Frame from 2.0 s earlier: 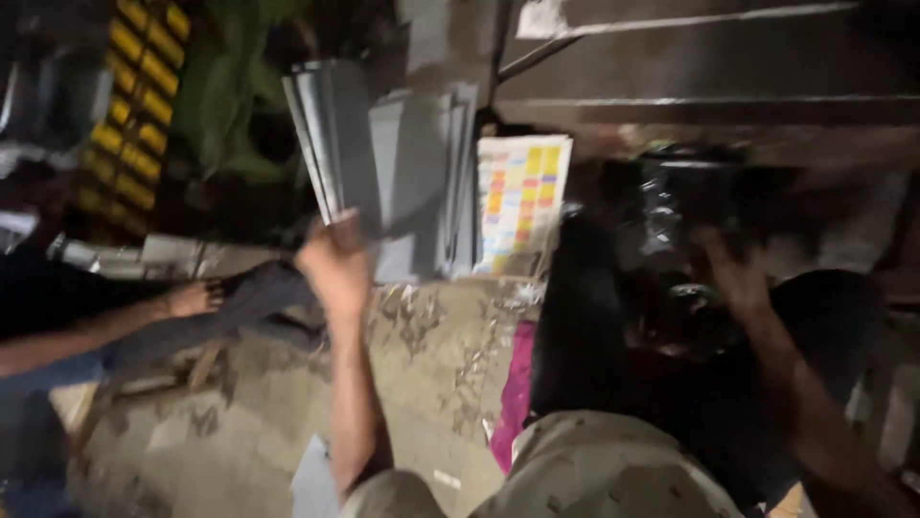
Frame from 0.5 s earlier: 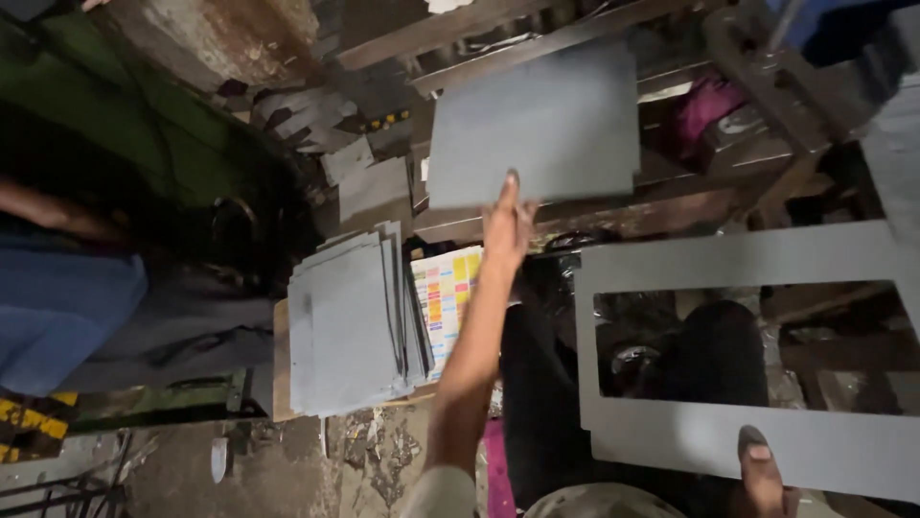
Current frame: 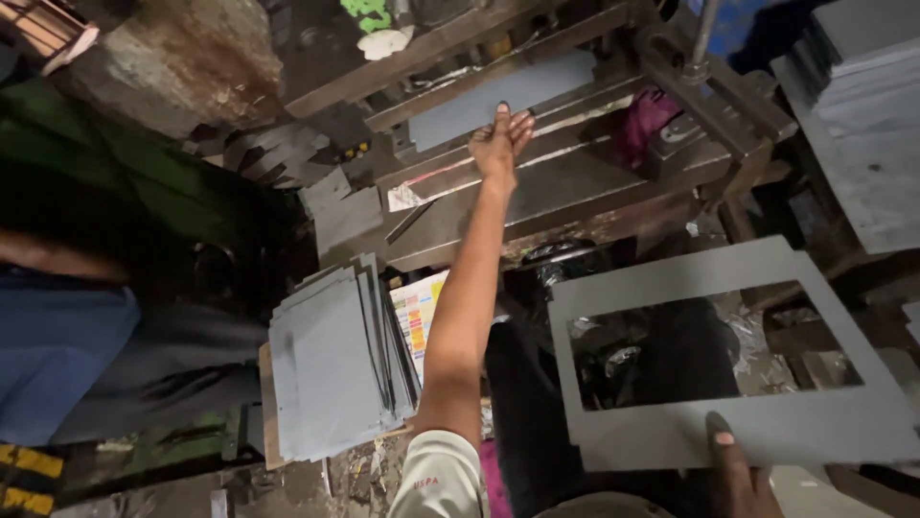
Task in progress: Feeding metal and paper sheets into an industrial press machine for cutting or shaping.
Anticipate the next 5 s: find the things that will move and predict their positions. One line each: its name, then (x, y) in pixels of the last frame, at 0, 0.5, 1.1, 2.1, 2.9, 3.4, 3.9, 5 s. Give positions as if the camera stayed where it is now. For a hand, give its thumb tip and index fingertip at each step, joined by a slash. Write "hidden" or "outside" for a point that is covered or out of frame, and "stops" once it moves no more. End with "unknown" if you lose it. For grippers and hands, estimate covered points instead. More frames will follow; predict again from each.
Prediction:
grey metal sheet: (712, 357) (757, 328) outside outside outside stops
grey metal sheet: (500, 101) (528, 99) stops
grey metal sheet: (325, 363) (325, 363) (325, 363) (325, 363) (325, 363) (325, 363) (325, 363) (396, 352)
left hand: (502, 103)/(510, 113) (534, 301)/(546, 290) (560, 350)/(561, 346) (557, 359)/(561, 353) (556, 356)/(560, 351) (554, 352)/(557, 345) (441, 305)/(432, 285) (347, 405)/(338, 392)
right hand: (722, 457)/(722, 431) (728, 418)/(721, 413) outside outside outside outside (645, 381)/(643, 377) (520, 126)/(508, 163)

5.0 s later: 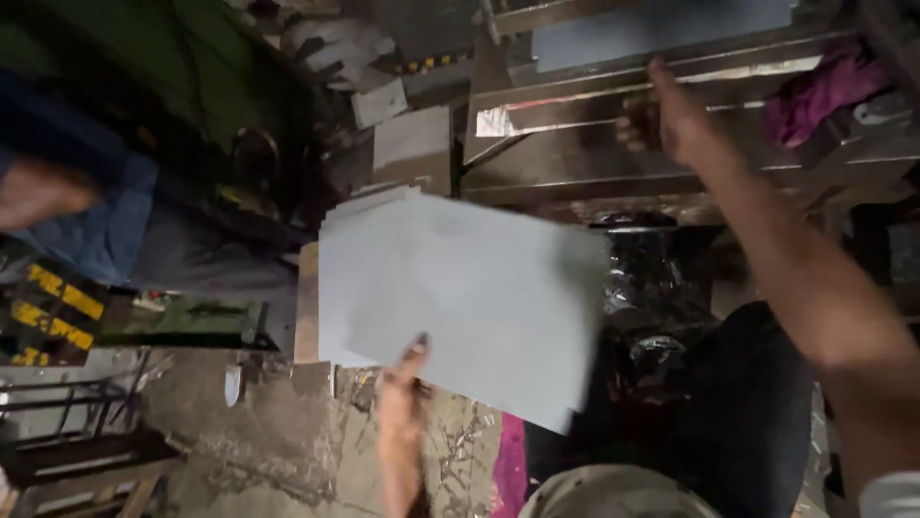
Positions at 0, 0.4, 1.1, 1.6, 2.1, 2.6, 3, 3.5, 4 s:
grey metal sheet: (661, 29) (674, 11) outside outside outside outside outside stops
grey metal sheet: (474, 302) (546, 296) (675, 67) outside (665, 1) (665, 1) (665, 1) hidden hidden
left hand: (421, 344)/(412, 328) (494, 346)/(491, 338) (599, 137)/(601, 136) (617, 14)/(614, 36) (666, 208)/(666, 205) (644, 311)/(647, 308) (639, 322)/(642, 314) (468, 229)/(453, 218) (430, 279)/(395, 261)
right hand: (657, 61)/(630, 105) (648, 52)/(624, 71) (786, 493)/(869, 503) unknown

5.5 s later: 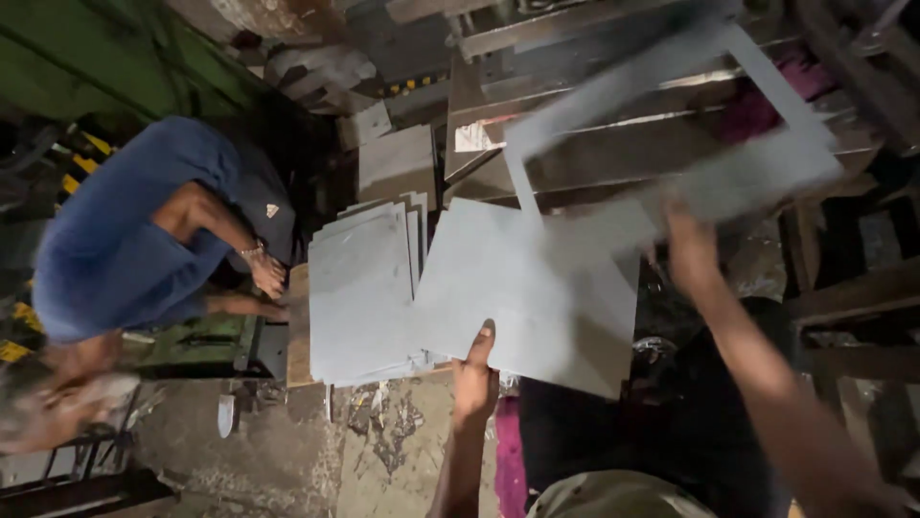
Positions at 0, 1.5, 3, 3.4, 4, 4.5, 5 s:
grey metal sheet: (668, 137) (914, 413) outside hidden hidden hidden hidden
grey metal sheet: (520, 295) (628, 48) stops
grey metal sheet: (359, 295) (359, 295) (359, 295) (359, 295) (359, 295) (320, 279) (475, 322)
left hand: (493, 336)/(497, 322) (636, 283)/(635, 286) (614, 345)/(617, 339) (620, 336)/(619, 323) (420, 293)/(355, 290) (317, 302)/(320, 311) (431, 362)/(417, 344)
right hand: (677, 237)/(671, 203) (846, 471)/(795, 454) outside unknown

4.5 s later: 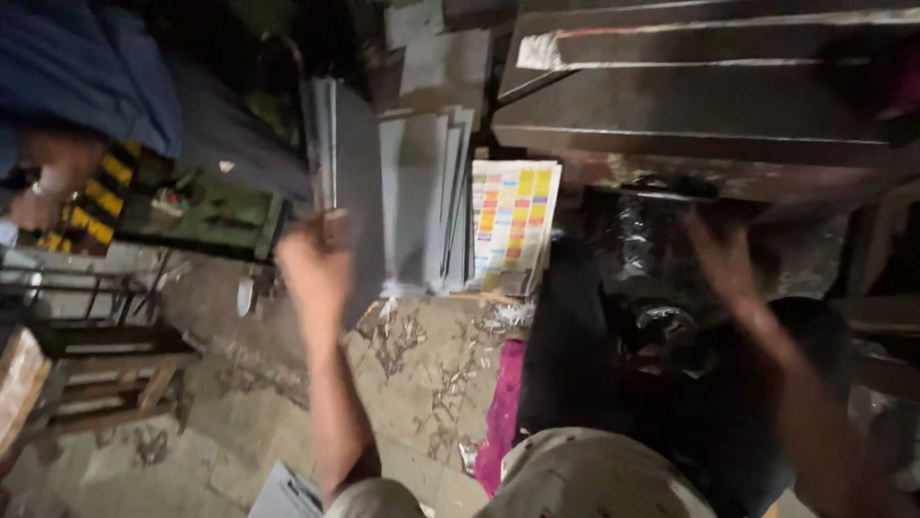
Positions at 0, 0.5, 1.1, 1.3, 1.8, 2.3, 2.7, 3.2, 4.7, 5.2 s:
grey metal sheet: outside outside outside outside (722, 62) (916, 328) outside outside outside hidden
grey metal sheet: (342, 194) (503, 259) (525, 259) (519, 262) (522, 235) (700, 5) outside outside outside hidden
left hand: (340, 222)/(343, 231) (457, 298)/(442, 275) (490, 292)/(488, 276) (486, 296)/(487, 283) (497, 272)/(493, 269) (651, 66)/(655, 55) outside (716, 121)/(723, 118) (647, 270)/(653, 265) (649, 249)/(651, 225)
right hand: (697, 226)/(692, 234) outside outside outside (713, 155)/(692, 157) (813, 418)/(854, 424) (819, 410)/(872, 403) (871, 396)/(842, 379) outside (865, 329)/(906, 327)

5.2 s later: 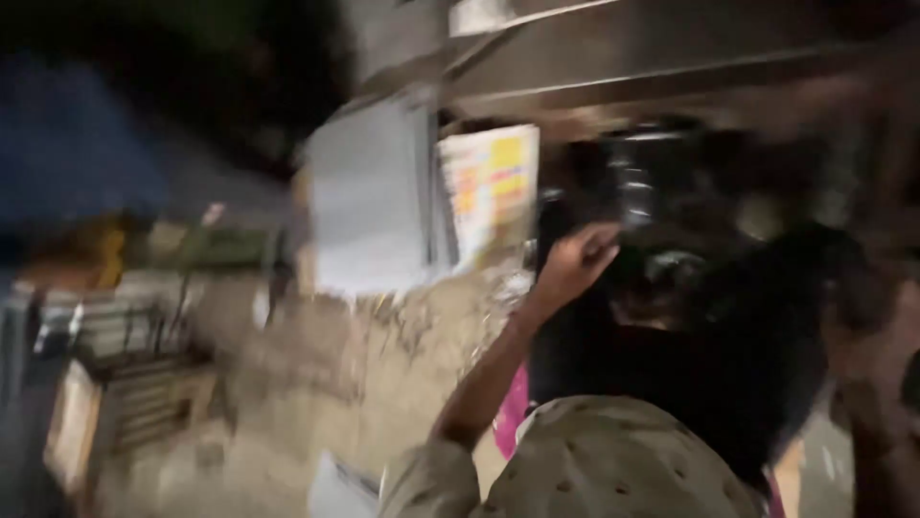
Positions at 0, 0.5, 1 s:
grey metal sheet: (367, 201) (367, 201) (257, 166)
left hand: (607, 249)/(606, 225) (414, 215)/(346, 209) (292, 233)/(290, 227)
right hand: (834, 287)/(872, 279) (660, 266)/(650, 252) (654, 177)/(650, 181)

